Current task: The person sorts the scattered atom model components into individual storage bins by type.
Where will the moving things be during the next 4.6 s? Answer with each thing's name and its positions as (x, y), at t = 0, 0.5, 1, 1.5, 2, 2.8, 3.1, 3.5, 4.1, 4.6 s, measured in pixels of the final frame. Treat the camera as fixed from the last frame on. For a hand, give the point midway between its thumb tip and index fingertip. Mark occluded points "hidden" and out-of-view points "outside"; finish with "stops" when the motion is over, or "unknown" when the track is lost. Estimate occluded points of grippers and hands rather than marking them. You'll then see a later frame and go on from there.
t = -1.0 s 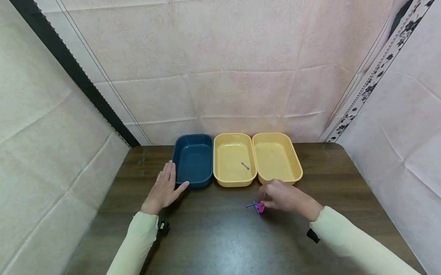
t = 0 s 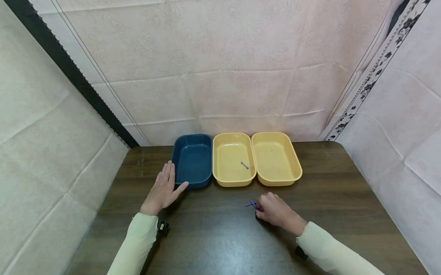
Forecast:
purple bond stick: (254, 205) (254, 202) (256, 190) (254, 175) (247, 164) (247, 176) stops
right hand: (258, 212) (258, 207) (260, 194) (259, 179) (253, 167) (241, 164) (246, 167) (252, 181) (255, 205) (256, 207)

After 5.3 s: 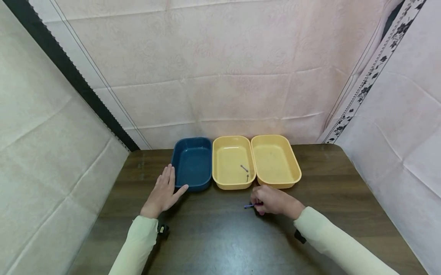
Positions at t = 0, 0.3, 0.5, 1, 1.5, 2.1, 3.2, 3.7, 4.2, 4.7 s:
purple bond stick: (249, 206) (250, 203) (251, 200) (249, 190) (244, 180) (239, 171) (243, 169) stops
right hand: (255, 207) (254, 203) (254, 199) (252, 188) (247, 178) (241, 169) (258, 188) (264, 208) (266, 212) (267, 215)

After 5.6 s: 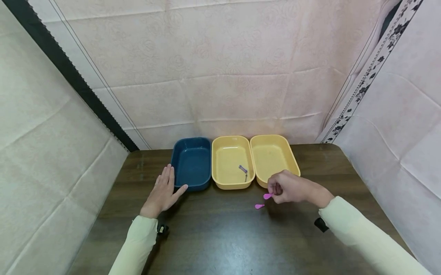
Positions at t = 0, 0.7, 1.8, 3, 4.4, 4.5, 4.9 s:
pink teardrop model piece: (268, 196) (272, 174) (266, 166) stops
right hand: (272, 197) (276, 175) (270, 160) (262, 187) (263, 211) (263, 210) (264, 204)

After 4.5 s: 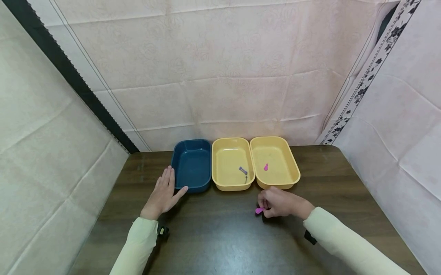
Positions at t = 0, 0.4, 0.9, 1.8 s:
pink teardrop model piece: (260, 210) (260, 204) (264, 190) (271, 172)
right hand: (263, 211) (264, 205) (268, 192) (275, 174)

